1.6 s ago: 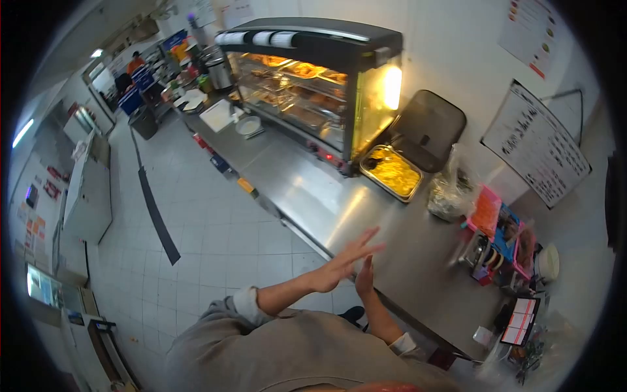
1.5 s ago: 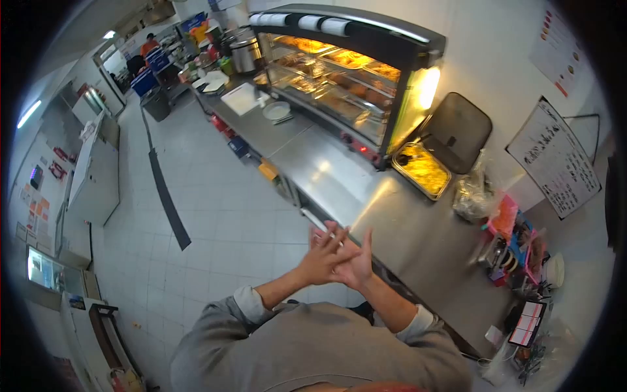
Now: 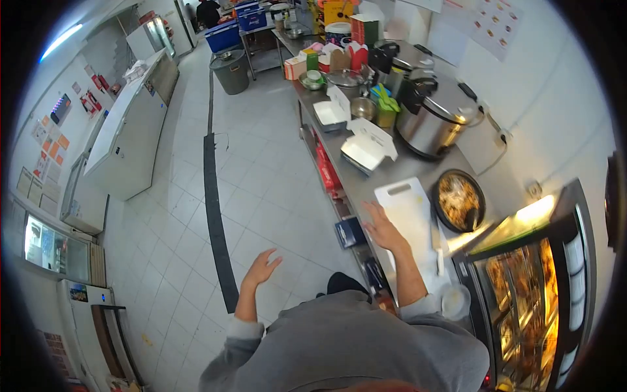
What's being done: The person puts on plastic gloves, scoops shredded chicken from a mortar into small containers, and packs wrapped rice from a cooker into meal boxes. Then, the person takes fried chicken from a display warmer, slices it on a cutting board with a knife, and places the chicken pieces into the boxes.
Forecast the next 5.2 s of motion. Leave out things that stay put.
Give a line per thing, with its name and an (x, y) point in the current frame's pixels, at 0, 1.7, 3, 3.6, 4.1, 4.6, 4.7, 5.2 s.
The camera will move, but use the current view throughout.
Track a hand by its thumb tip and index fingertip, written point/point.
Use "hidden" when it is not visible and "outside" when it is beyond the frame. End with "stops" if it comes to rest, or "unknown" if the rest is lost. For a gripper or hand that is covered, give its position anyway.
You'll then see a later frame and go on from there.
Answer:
left hand: (281, 261)/(274, 249) (191, 118)/(190, 118) (159, 91)/(160, 93) (157, 75)/(159, 78) (147, 63)/(148, 66) (168, 45)/(169, 47) (173, 46)/(173, 49) (180, 46)/(181, 48)
right hand: (364, 220)/(366, 218) (230, 69)/(231, 71) (145, 57)/(146, 55) (128, 76)/(127, 77) (135, 65)/(134, 68) (164, 45)/(165, 45) (165, 46)/(166, 46) (176, 44)/(176, 44)

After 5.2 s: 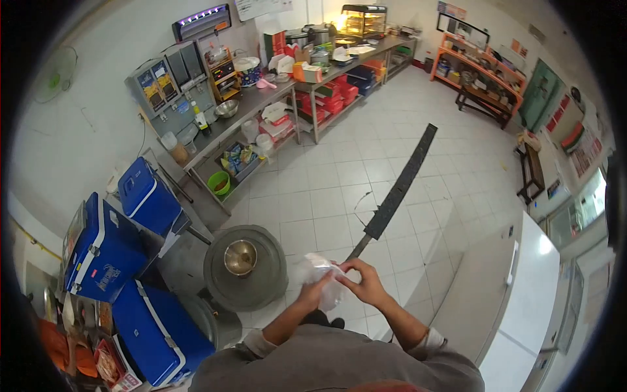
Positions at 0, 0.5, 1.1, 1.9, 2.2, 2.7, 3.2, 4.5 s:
left hand: (331, 274)/(334, 265) (335, 139)/(337, 144) (344, 71)/(347, 74) (300, 60)/(298, 61) (313, 41)/(311, 40) (362, 35)/(362, 35) (367, 37)/(367, 38) (378, 41)/(378, 41)
right hand: (339, 281)/(342, 272) (344, 128)/(346, 128) (352, 62)/(353, 62) (352, 44)/(352, 44) (357, 43)/(355, 44) (373, 38)/(371, 41) (375, 41)/(374, 43) (379, 38)/(378, 39)

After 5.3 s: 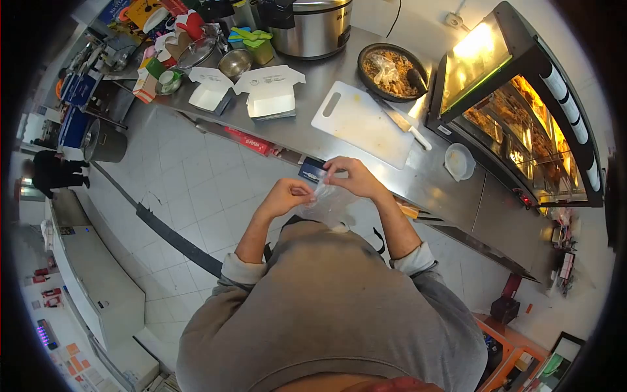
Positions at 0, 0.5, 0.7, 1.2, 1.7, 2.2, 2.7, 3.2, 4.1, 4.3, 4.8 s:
left hand: (313, 193)/(312, 196) (323, 162)/(318, 159) (330, 141)/(322, 140) (342, 142)/(343, 138) (358, 144)/(356, 140) (374, 138)/(373, 136) (382, 110)/(377, 104) (372, 103)/(371, 108) (381, 174)/(377, 168) (377, 149)/(374, 146) (328, 113)/(318, 105)
right hand: (327, 182)/(333, 177) (328, 159)/(331, 155) (354, 141)/(360, 143) (362, 137)/(361, 131) (389, 125)/(382, 115) (393, 124)/(388, 116) (419, 116)/(400, 105) (424, 125)/(409, 114) (416, 135)/(403, 126) (401, 127)/(398, 127) (417, 140)/(418, 136)

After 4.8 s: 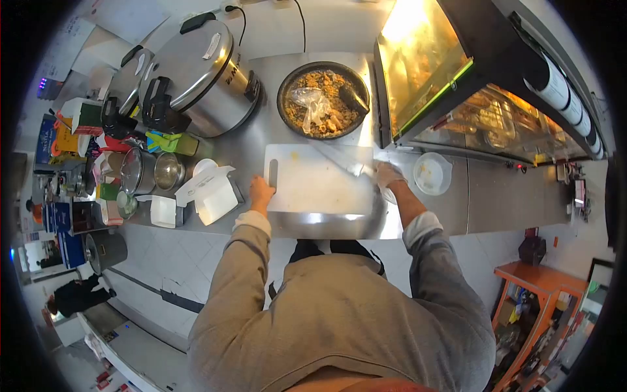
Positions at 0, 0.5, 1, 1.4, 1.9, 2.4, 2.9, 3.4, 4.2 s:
white cutting board: (318, 180) (282, 200) (281, 130) (279, 150) (280, 153) (282, 158) (244, 199) (309, 196) (323, 185)
white-handled knife: (351, 164) (364, 175) (266, 163) (333, 119) (335, 121) (331, 137) (347, 120) (340, 191) (328, 173)
left hand: (272, 188)/(260, 182) (241, 235)/(242, 228) (256, 163)/(256, 158) (260, 187)/(261, 183) (262, 189)/(263, 190) (252, 199)/(266, 197) (193, 243)/(204, 244) (261, 201)/(263, 208) (262, 278)/(260, 279)
right hand: (376, 176)/(375, 168) (378, 194)/(380, 198) (288, 179)/(294, 177) (332, 145)/(337, 145) (342, 142)/(345, 141) (343, 163)/(348, 164) (355, 138)/(354, 150) (360, 213)/(368, 206) (348, 100)/(355, 86)

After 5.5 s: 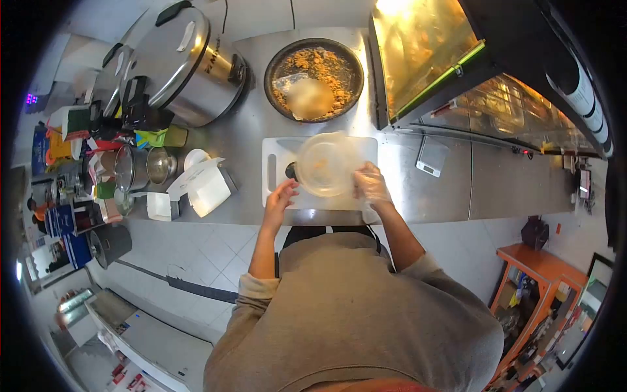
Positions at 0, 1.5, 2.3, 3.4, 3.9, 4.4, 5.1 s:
translucent plastic measuring cup: (328, 165) (264, 131) (265, 130) (264, 129) (258, 130) (262, 129) (264, 130)
left hand: (288, 191)/(291, 184) (258, 150)/(259, 149) stops
right hand: (354, 175)/(359, 174) (293, 93)/(299, 88) (307, 96)/(309, 90) (285, 98)/(286, 95) (257, 113)/(259, 104) (300, 68)/(300, 57) (286, 94)/(276, 90)

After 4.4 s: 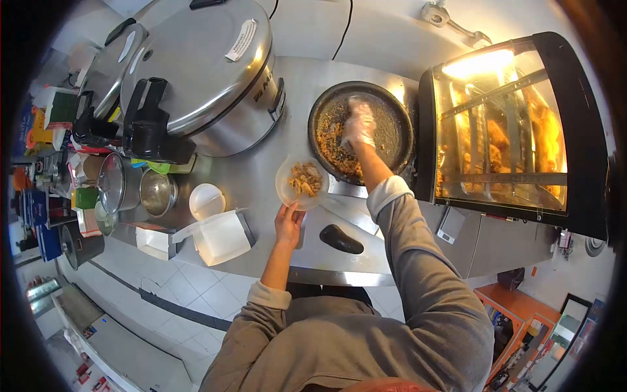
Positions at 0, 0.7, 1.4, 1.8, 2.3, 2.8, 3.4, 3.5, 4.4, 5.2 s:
translucent plastic measuring cup: (302, 182) (304, 185) (301, 184) (301, 185) (299, 181) (301, 181) (300, 185) (301, 184) (307, 187) (338, 214)
left hand: (294, 205)/(293, 197) (295, 207)/(294, 200) (293, 208)/(292, 201) (294, 209)/(294, 202) (291, 211)/(290, 204) (291, 206)/(291, 198) (291, 210)/(291, 200) (292, 210)/(291, 200) (296, 212)/(296, 202) (321, 242)/(323, 228)
right hand: (352, 117)/(353, 103) (334, 146)/(323, 138) (332, 158)/(331, 147) (344, 169)/(351, 171) (290, 191)/(287, 175) (360, 127)/(362, 126) (351, 161)/(338, 151) (360, 150)/(352, 143) (369, 179)/(366, 172) (334, 250)/(336, 227)

